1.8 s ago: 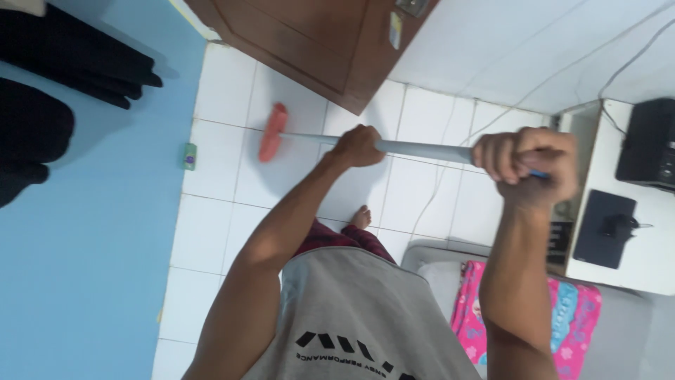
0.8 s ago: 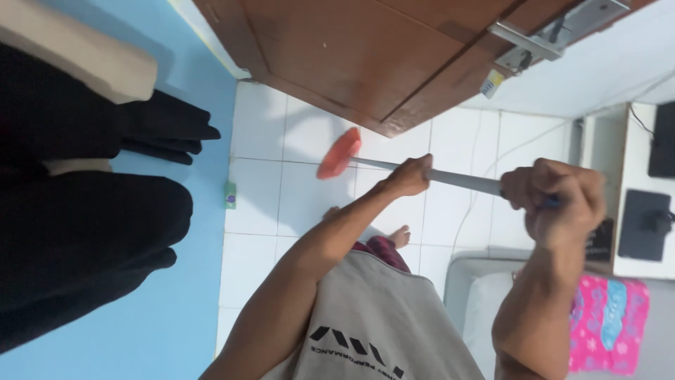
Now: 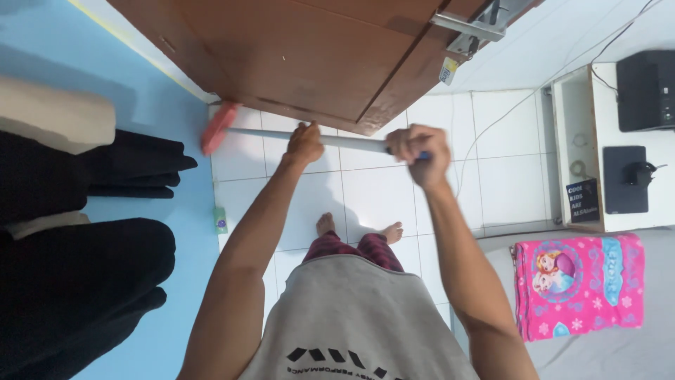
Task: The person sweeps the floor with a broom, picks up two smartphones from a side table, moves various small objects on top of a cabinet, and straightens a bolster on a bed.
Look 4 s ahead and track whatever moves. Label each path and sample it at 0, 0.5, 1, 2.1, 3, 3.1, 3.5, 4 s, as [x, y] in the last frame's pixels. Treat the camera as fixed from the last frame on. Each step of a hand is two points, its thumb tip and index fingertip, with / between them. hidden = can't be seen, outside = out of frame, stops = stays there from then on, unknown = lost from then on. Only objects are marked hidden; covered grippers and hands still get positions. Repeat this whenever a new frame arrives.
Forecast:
broom with red head and grey handle: [325, 140] [432, 168] [428, 166] [404, 186] [390, 182] [413, 186] [442, 191] [355, 205]
left hand: [313, 142]/[315, 129] [416, 175]/[426, 168] [401, 169]/[409, 165] [394, 185]/[403, 176] [374, 187]/[386, 178] [399, 188]/[410, 183] [416, 193]/[427, 184] [340, 212]/[341, 203]
right hand: [420, 140]/[420, 156] [530, 150]/[538, 178] [607, 164]/[597, 194] [539, 189]/[538, 216] [475, 177]/[489, 193] [498, 187]/[512, 206] [606, 215]/[620, 230] [440, 198]/[445, 202]

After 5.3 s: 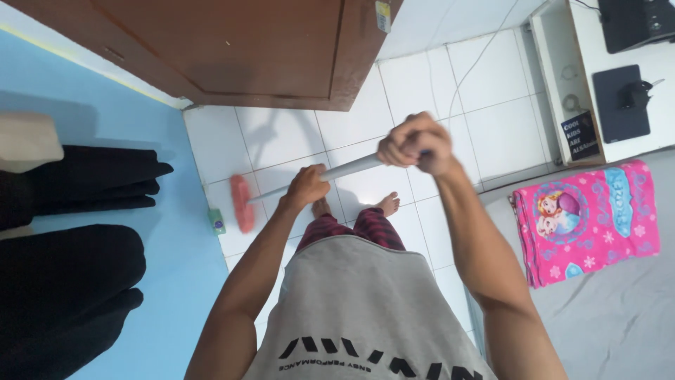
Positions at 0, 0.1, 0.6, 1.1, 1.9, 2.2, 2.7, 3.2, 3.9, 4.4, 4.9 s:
broom with red head and grey handle: [331, 173] [326, 176] [358, 153] [258, 209] [229, 209] [240, 196] [298, 166] [319, 185] [526, 142] [660, 128] [670, 97]
brown wooden door: [237, 47] [237, 47] [237, 47] [237, 47] [237, 47] [237, 47] [237, 47] [237, 47] [237, 47] [237, 47] outside
left hand: [322, 183]/[325, 176] [318, 186]/[321, 176] [360, 159]/[360, 162] [275, 214]/[276, 207] [258, 206]/[255, 199] [267, 193]/[264, 184] [311, 172]/[314, 163] [317, 191]/[319, 182] [482, 146]/[487, 140] [484, 119]/[483, 95] [406, 46]/[399, 32]
right hand: [412, 149]/[424, 154] [392, 151]/[405, 157] [443, 128]/[460, 140] [276, 148]/[292, 147] [229, 140]/[242, 140] [240, 137]/[258, 141] [373, 91]/[387, 103] [387, 160]/[397, 164] outside outside outside

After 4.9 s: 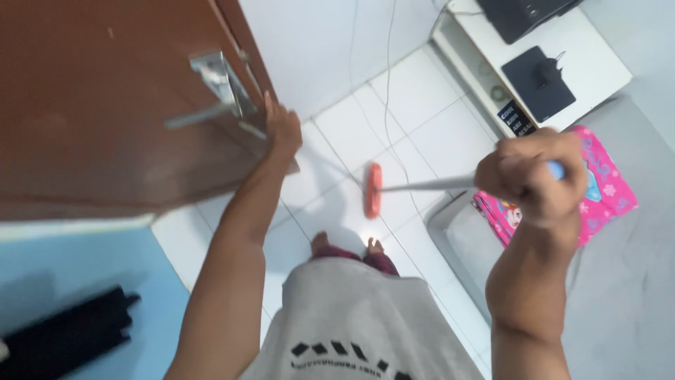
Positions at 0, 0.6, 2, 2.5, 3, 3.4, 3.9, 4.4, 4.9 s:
broom with red head and grey handle: [438, 185] [445, 224] [458, 248] [340, 167] [282, 144] [274, 135] [351, 206] [333, 195] [298, 179]
brown wooden door: [121, 106] [119, 103] outside stops
left hand: [297, 126]/[287, 115] [288, 148]/[281, 132] [448, 259]/[446, 254] [348, 186]/[348, 182] [284, 159]/[289, 154] [273, 145]/[276, 140] [358, 221]/[360, 216] [341, 207]/[343, 204] [304, 186]/[307, 183]
right hand: [518, 163]/[529, 189] [482, 177]/[487, 202] [524, 239]/[523, 259] [351, 154]/[360, 173] [330, 143]/[333, 159] [354, 173]/[354, 184] [434, 312]/[442, 321] [402, 252]/[391, 263] [377, 240]/[368, 248]

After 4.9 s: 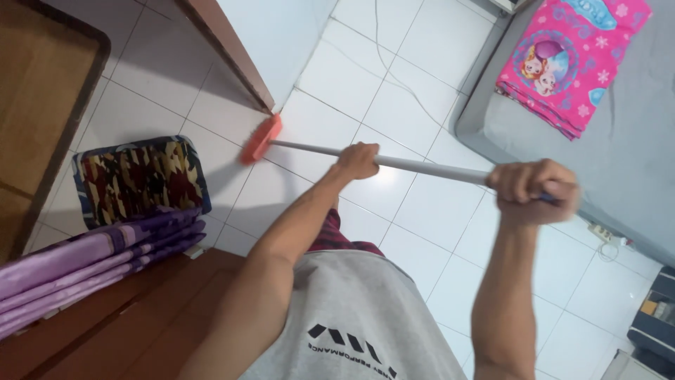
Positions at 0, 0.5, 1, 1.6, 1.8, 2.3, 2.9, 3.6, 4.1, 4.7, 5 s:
broom with red head and grey handle: [384, 160] [454, 229] [365, 227] [232, 172] [256, 198] [249, 211] [247, 209] [289, 246] [265, 215] [319, 248] [261, 203]
left hand: [371, 163]/[371, 158] [447, 226]/[442, 220] [361, 216]/[361, 214] [244, 171]/[247, 160] [277, 192]/[279, 188] [273, 208]/[275, 201] [266, 203]/[268, 193] [306, 238]/[308, 234] [275, 212]/[278, 203] [335, 244]/[334, 239] [272, 198]/[275, 195]
right hand: [554, 184]/[540, 195] [618, 357]/[637, 361] [492, 300]/[486, 311] [298, 227]/[294, 238] [341, 273]/[345, 288] [293, 277]/[300, 295] [342, 309]/[335, 322] [366, 369]/[365, 375] [356, 306]/[352, 317] outside [312, 288]/[311, 292]

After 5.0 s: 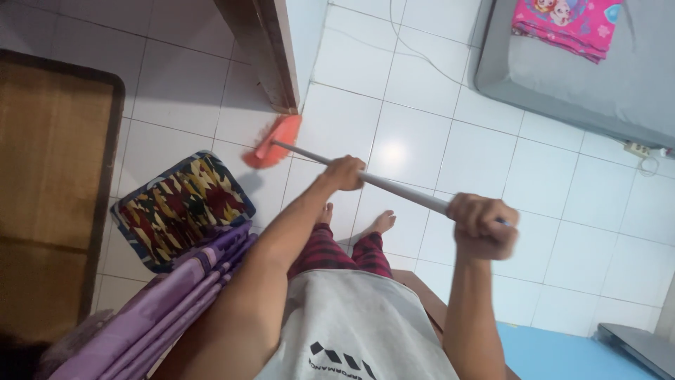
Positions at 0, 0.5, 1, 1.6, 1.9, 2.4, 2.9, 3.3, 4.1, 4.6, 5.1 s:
broom with red head and grey handle: [369, 178] [380, 183] [437, 221] [354, 197] [402, 203] [378, 195] [326, 174] [389, 204] [325, 177] [430, 209] [396, 187]
left hand: [356, 179]/[357, 177] [365, 186]/[365, 179] [420, 212]/[417, 214] [340, 195]/[341, 189] [385, 199]/[387, 194] [365, 190]/[367, 190] [319, 172]/[323, 156] [383, 199]/[386, 189] [318, 172]/[319, 167] [421, 205]/[424, 201] [389, 186]/[388, 181]
right hand: [493, 226]/[488, 233] [554, 227]/[544, 241] [650, 321]/[635, 331] [486, 240]/[485, 250] [602, 280]/[585, 289] [518, 248]/[517, 255] [444, 223]/[440, 233] [584, 271]/[575, 279] [440, 229]/[439, 239] outside/[657, 320] [550, 236]/[545, 249]

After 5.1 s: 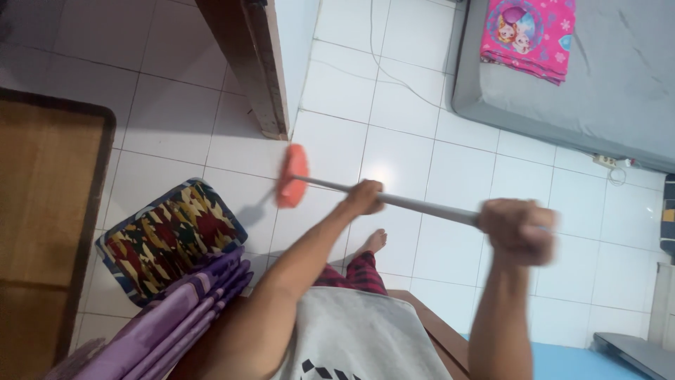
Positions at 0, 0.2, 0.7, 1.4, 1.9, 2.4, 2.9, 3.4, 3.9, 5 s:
broom with red head and grey handle: [388, 198] [349, 194] [410, 206] [402, 138] [381, 178] [395, 192] [431, 213] [349, 198] [454, 229] [448, 216]
left hand: [380, 200]/[379, 197] [339, 197]/[339, 193] [395, 208]/[397, 204] [402, 134]/[391, 135] [373, 182]/[362, 190] [395, 183]/[386, 189] [420, 209]/[414, 214] [341, 195]/[337, 194] [444, 226]/[439, 229] [428, 218]/[422, 216]
right hand: [531, 226]/[528, 240] [466, 217]/[468, 232] [629, 246]/[600, 261] [448, 155]/[445, 176] [504, 155]/[503, 179] [582, 214]/[565, 237] [589, 243]/[587, 265] [466, 213]/[466, 233] [643, 284]/[637, 301] [652, 263]/[637, 283]

